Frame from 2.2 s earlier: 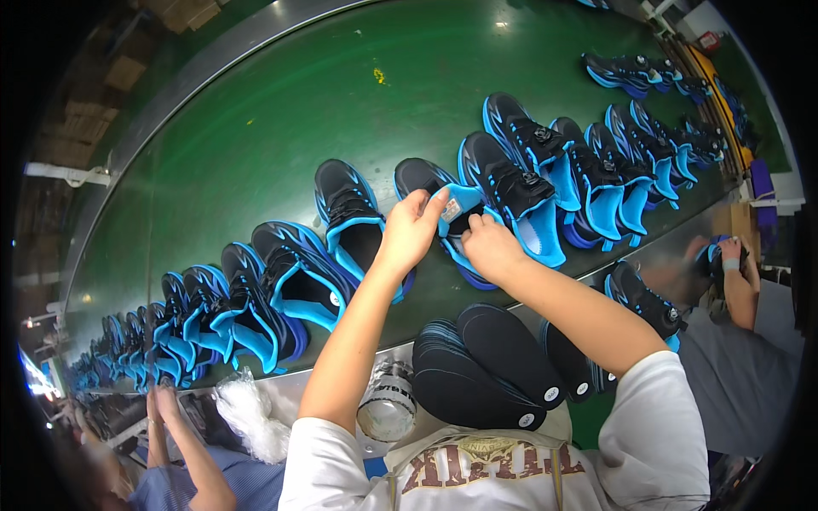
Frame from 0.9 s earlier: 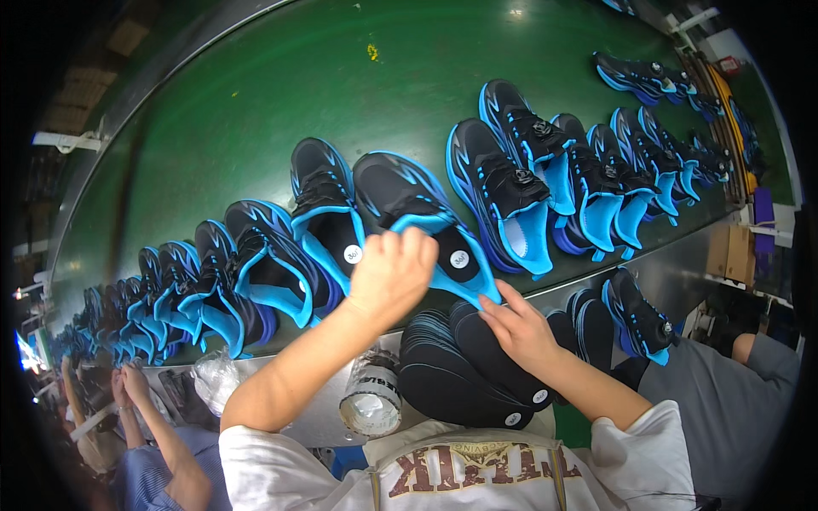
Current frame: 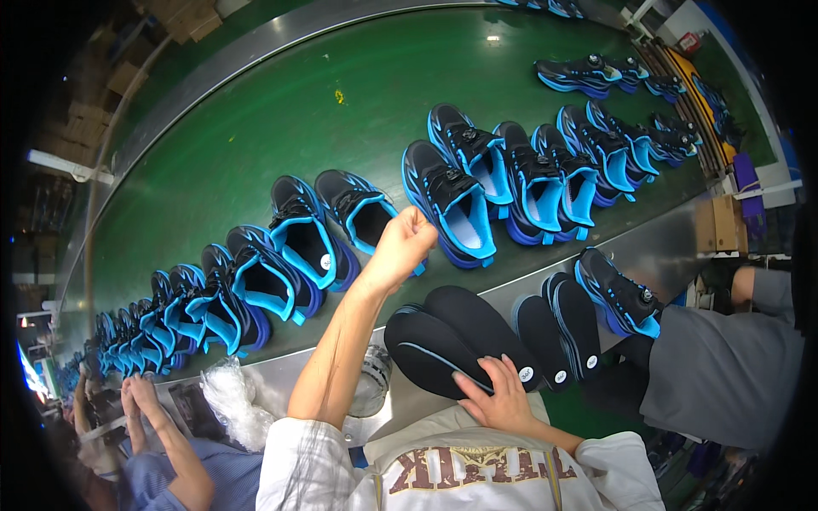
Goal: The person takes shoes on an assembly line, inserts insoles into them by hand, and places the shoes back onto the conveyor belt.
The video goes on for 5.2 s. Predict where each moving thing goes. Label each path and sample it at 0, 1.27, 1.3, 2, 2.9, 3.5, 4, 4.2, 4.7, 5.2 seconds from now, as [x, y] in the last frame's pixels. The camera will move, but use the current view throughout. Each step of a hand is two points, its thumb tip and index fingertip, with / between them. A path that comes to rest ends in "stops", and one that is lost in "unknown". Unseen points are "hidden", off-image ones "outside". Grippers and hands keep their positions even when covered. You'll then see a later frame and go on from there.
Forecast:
black and blue sneaker: [470, 156] [470, 156] [470, 156] [470, 156] [470, 156] [470, 156] [472, 159] [481, 171] [506, 189] [497, 186]
black and blue sneaker: [528, 183] [528, 183] [528, 183] [528, 183] [528, 183] [528, 181] [540, 158] stops
black and blue sneaker: [565, 179] [565, 179] [565, 179] [565, 179] [565, 179] [566, 165] [572, 146] stops
black insole: [441, 358] [457, 216] [461, 219] [462, 218] [469, 224] stops
black insole: hidden hidden hidden hidden hidden [529, 309] [529, 309] [535, 311] [580, 229] [525, 195]
left hand: [431, 227]/[426, 234] [452, 179]/[437, 184] [452, 180]/[437, 183] [451, 183]/[434, 197] [453, 219]/[454, 206] [465, 186]/[463, 179] [480, 154]/[465, 133] [497, 148]/[480, 147] [502, 163]/[483, 166] [505, 163]/[484, 168]
right hand: [471, 395]/[454, 379] [470, 246]/[481, 233] [477, 252]/[488, 238] [469, 241]/[474, 237] [500, 279]/[502, 265] [551, 201]/[565, 190] [545, 341]/[548, 307] [546, 354]/[553, 318] [585, 231]/[587, 235] [532, 225]/[536, 207]

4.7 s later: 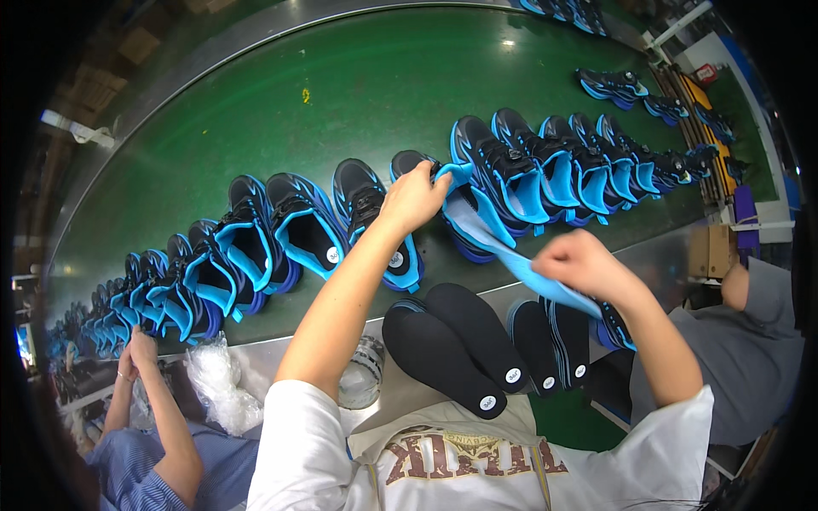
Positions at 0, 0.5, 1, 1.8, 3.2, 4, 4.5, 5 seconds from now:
black and blue sneaker: [454, 204] [445, 199] [437, 199] [444, 206] [428, 195] stops
black and blue sneaker: [498, 172] [498, 172] [498, 172] [498, 172] [497, 174] [493, 185] [495, 191] [498, 200]
black insole: [518, 259] [469, 214] [460, 212] [470, 221] [445, 206] stops
black insole: hidden hidden hidden [467, 348] [498, 341] [506, 195] [507, 201] [506, 208]
left hand: [448, 177]/[432, 178] [452, 177]/[432, 179] [454, 178]/[433, 193] [450, 194]/[440, 185] [515, 172]/[497, 145] [512, 161]/[487, 148] [510, 154]/[495, 169] [502, 162]/[482, 157]
right hand: [530, 260]/[533, 264] [478, 244]/[486, 225] [470, 227]/[472, 224] [482, 263]/[506, 260] [547, 381]/[560, 350] [515, 222]/[523, 209] [508, 214]/[509, 214] [518, 229]/[516, 225]

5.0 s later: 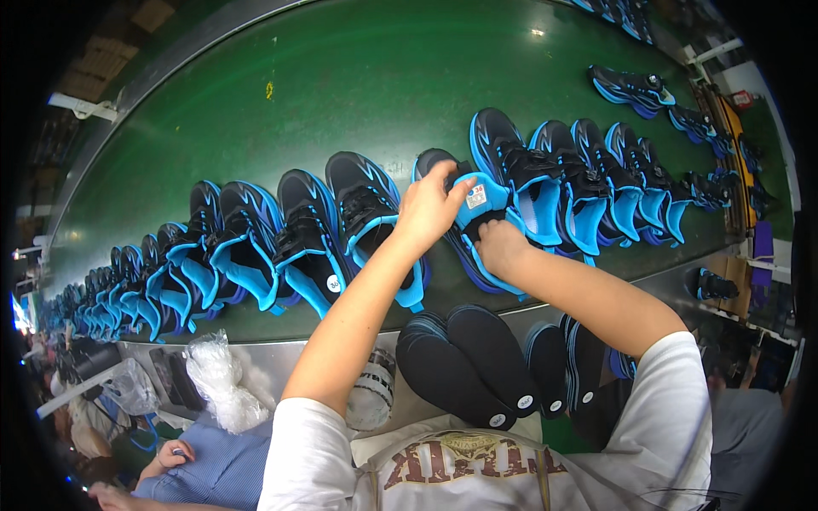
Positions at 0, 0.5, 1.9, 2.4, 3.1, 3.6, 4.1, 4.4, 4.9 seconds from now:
black and blue sneaker: [518, 176] [518, 176] [513, 186] [511, 203] [501, 201] [501, 208] [503, 206] [515, 211] [514, 198]
black insole: hidden [495, 350] [609, 298] [525, 214] [511, 215] [506, 218] [528, 230] [546, 243] [548, 226]
left hand: [468, 180]/[446, 171] [470, 213]/[462, 194] [537, 164]/[510, 153] [525, 191]/[505, 181] [527, 176]/[492, 186] [527, 183]/[495, 183] [511, 203]/[499, 183] [512, 208]/[504, 199] [581, 205]/[570, 170]
right hand: [489, 253]/[489, 247] [504, 280]/[507, 270] [619, 322]/[617, 317] [525, 241]/[532, 231] [513, 241]/[511, 234] [521, 245]/[522, 240] [538, 282]/[546, 275] [546, 314]/[547, 295] [520, 411]/[540, 389]

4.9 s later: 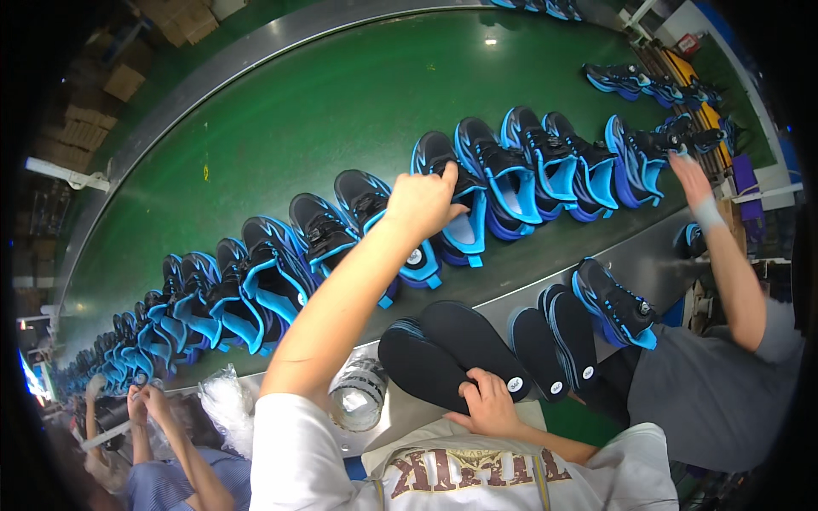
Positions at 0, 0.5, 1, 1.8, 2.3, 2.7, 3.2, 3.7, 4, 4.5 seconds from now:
black and blue sneaker: [450, 198] [465, 220] [455, 215] [454, 220] [460, 215] [461, 225] [444, 205] stops
black and blue sneaker: [496, 176] [496, 176] [496, 176] [496, 176] [496, 176] [496, 176] [496, 176] [493, 181] [499, 200] [497, 199]
black insole: [435, 368] [504, 241] [475, 225] [477, 228] [482, 238] [482, 247] [466, 227] stops
black insole: hidden hidden hidden hidden hidden [508, 328] [508, 328] [514, 326] [516, 325] [565, 253]
left hand: [460, 208]/[442, 178] [464, 180]/[443, 204] [465, 182]/[447, 199] [467, 191]/[445, 207] [471, 207]/[463, 195] [448, 236]/[448, 221] [419, 150]/[415, 169] [515, 170]/[497, 149] [513, 164]/[483, 176] [502, 163]/[480, 177]
right hand: [450, 419]/[464, 395] [528, 262]/[529, 260] [488, 265]/[500, 241] [487, 254]/[482, 250] [488, 278]/[503, 269] [501, 300]/[500, 285] [519, 360]/[524, 325] [529, 366]/[541, 328] [533, 360]/[545, 320] [581, 254]/[585, 260]

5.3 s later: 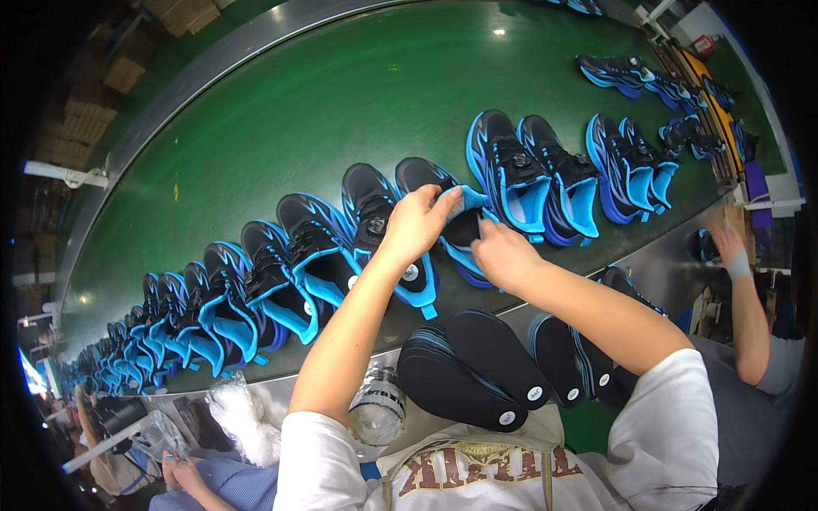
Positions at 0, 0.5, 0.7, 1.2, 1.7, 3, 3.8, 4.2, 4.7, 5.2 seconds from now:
black and blue sneaker: [509, 172] [509, 172] [509, 172] [509, 172] [509, 172] [538, 187] [533, 188] [529, 191] [534, 195] [535, 185]
black insole: [463, 230] [457, 233] [456, 234] [470, 242] [472, 250] [458, 239] stops
black insole: hidden hidden hidden [478, 374] [478, 374] [624, 233] [547, 204] [539, 201] [541, 203] [554, 204]
left hand: [456, 192]/[437, 212] [452, 196]/[428, 213] [454, 198]/[434, 209] [457, 215]/[444, 199] [433, 223]/[429, 218] [561, 162]/[537, 160] [547, 156]/[524, 180] [545, 155]/[520, 179] [545, 156]/[524, 162] [541, 191]/[537, 176]
right hand: [478, 252]/[477, 247] [478, 259]/[475, 250] [471, 253]/[475, 247] [470, 281]/[495, 274] [522, 289]/[515, 271] [624, 258]/[628, 255] [555, 225]/[556, 221] [537, 217]/[535, 216] [554, 229]/[540, 220] [557, 260]/[566, 252]

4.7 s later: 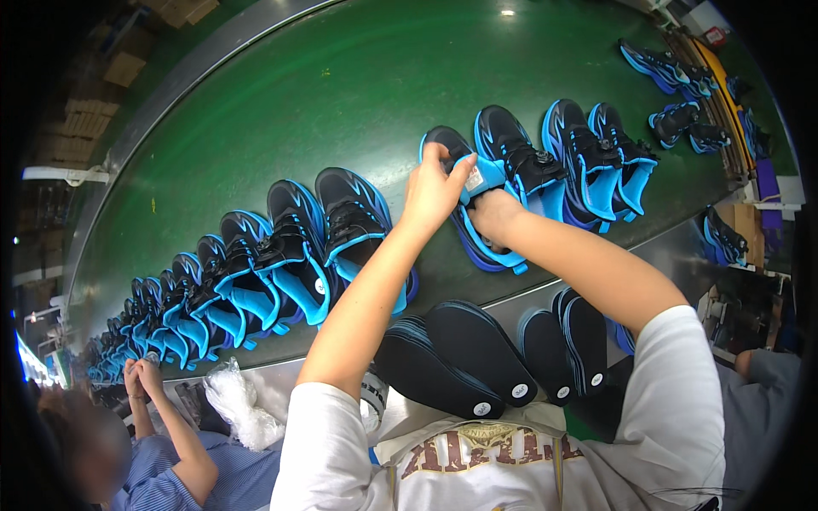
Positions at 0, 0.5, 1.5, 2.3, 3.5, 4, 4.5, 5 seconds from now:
black and blue sneaker: [521, 166] [521, 166] [514, 174] [513, 184] [518, 187] [531, 186] [539, 168] [539, 168]
black insole: [483, 204] [484, 211] [471, 217] stops
black insole: [482, 351] [482, 351] [504, 340] [545, 199] [533, 198] [551, 209] [549, 182] [549, 182]
left hand: [472, 156]/[451, 163] [471, 195]/[465, 178] [551, 181]/[526, 163] [544, 159]/[513, 155] [528, 159]/[523, 143] [526, 192]/[527, 185] [522, 139]/[508, 145] [601, 174]/[585, 139]
right hand: [498, 234]/[484, 223] [489, 272]/[505, 262] [525, 374]/[531, 350] [547, 223]/[552, 207] [543, 229]/[542, 226] [562, 271]/[567, 256] [520, 300]/[530, 269] [544, 386]/[549, 352]

